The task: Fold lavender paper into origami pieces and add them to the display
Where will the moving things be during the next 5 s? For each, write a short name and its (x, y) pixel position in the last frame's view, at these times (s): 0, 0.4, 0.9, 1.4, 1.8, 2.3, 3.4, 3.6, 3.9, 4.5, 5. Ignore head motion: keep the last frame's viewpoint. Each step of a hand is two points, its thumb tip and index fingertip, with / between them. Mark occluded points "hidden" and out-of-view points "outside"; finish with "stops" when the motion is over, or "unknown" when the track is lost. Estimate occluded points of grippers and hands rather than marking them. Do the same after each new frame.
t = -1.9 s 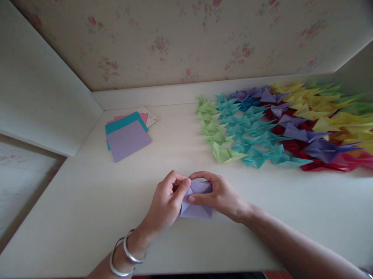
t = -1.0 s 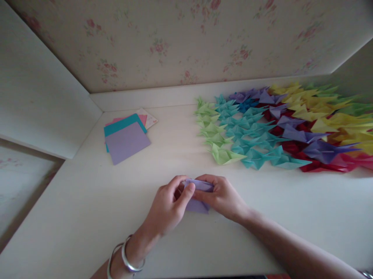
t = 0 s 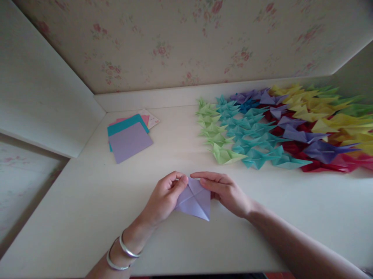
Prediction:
folded lavender origami paper: (194, 198) (193, 199) (189, 198) (193, 184) (196, 198) (197, 203) (195, 190) (196, 191) stops
left hand: (189, 177)/(188, 187) (190, 177)/(186, 188) (187, 178)/(184, 186) (185, 178)/(196, 183) (191, 196)/(197, 189) (187, 199)/(195, 194) (194, 189)/(198, 187) (196, 190)/(200, 188) (188, 181)/(196, 184) (195, 191)/(195, 189) (188, 181)/(190, 186)
right hand: (198, 180)/(189, 178) (199, 181)/(189, 177) (204, 194)/(191, 182) (201, 183)/(199, 193) (205, 190)/(199, 190) (214, 193)/(206, 193) (198, 187)/(195, 188) (197, 187)/(194, 191) (199, 184)/(198, 192) stops

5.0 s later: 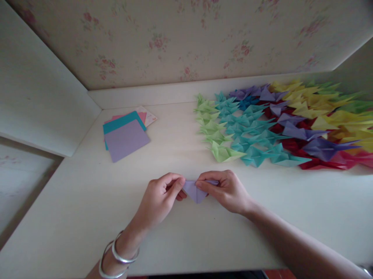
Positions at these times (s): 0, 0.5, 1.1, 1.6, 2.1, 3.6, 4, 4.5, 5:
folded lavender origami paper: (196, 191) (198, 194) (191, 192) (191, 192) (192, 176) (183, 182) (184, 189) (184, 188) (195, 192)
left hand: (186, 180)/(188, 185) (190, 186)/(191, 188) (190, 188)/(191, 189) (190, 184)/(190, 195) (188, 179)/(194, 175) (183, 183)/(185, 170) (189, 187)/(191, 178) (180, 187)/(193, 175) (190, 186)/(193, 178)
right hand: (197, 183)/(198, 192) (195, 186)/(197, 198) (196, 182)/(194, 190) (197, 180)/(196, 186) (191, 184)/(189, 189) (195, 185)/(196, 181) (194, 183)/(196, 177) (191, 194)/(190, 182) (205, 186)/(190, 182)

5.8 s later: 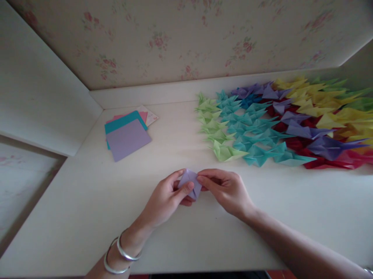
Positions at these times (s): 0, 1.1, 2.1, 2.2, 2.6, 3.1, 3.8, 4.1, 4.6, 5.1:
folded lavender origami paper: (190, 184) (190, 191) (186, 189) (186, 186) (192, 182) (195, 183) (198, 184) (197, 180) (199, 184) (196, 187)
left hand: (194, 181)/(192, 175) (186, 178)/(188, 183) (183, 171)/(183, 171) (181, 171)/(179, 168) (187, 186)/(190, 178) (191, 190)/(193, 179) (191, 186)/(196, 177) (188, 183)/(189, 181) (191, 184)/(187, 187) (193, 181)/(197, 182)
right hand: (198, 179)/(194, 181) (188, 199)/(187, 176) (195, 190)/(185, 183) (196, 187)/(187, 182) (203, 181)/(196, 177) (205, 183)/(199, 176) (204, 180)/(205, 172) (204, 179)/(204, 180) (204, 178)/(209, 175) (200, 180)/(200, 178)

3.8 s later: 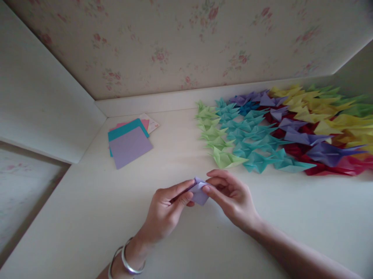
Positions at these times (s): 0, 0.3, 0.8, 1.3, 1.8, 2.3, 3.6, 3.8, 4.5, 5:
folded lavender origami paper: (199, 192) (198, 188) (199, 192) (197, 195) (196, 195) (199, 204) (192, 194) (189, 197) (199, 200) (200, 199)
left hand: (192, 194)/(196, 184) (189, 191)/(190, 188) (192, 192)/(188, 195) (193, 189)/(198, 190) (194, 191)/(196, 184) (197, 194)/(198, 210) (189, 184)/(192, 196) (186, 184)/(187, 175) (192, 196)/(196, 191) (192, 193)/(198, 190)
right hand: (204, 188)/(205, 180) (204, 187)/(204, 188) (205, 185)/(209, 182) (200, 188)/(201, 185) (199, 187)/(196, 194) (197, 188)/(196, 197) (203, 194)/(190, 183) (203, 200)/(189, 193) (205, 195)/(199, 192) (204, 190)/(198, 190)

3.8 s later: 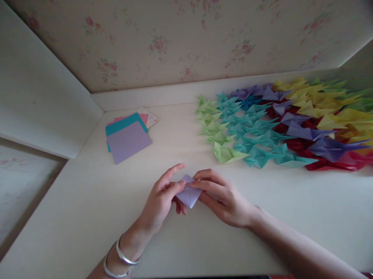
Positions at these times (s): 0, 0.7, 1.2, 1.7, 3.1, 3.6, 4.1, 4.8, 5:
folded lavender origami paper: (189, 191) (199, 195) (200, 194) (194, 192) (192, 183) (193, 183) stops
left hand: (186, 179)/(187, 170) (192, 190)/(196, 186) (192, 188)/(198, 185) (193, 186)/(198, 196) (185, 176)/(186, 173) (190, 184)/(193, 184) (187, 182)/(191, 185) stops
right hand: (203, 194)/(189, 187) (206, 190)/(200, 187) (205, 185)/(198, 185) (198, 187)/(193, 190) (198, 183)/(189, 184) (199, 184)/(192, 183) (200, 183)/(197, 184) (200, 180)/(195, 183) (203, 176)/(200, 181)

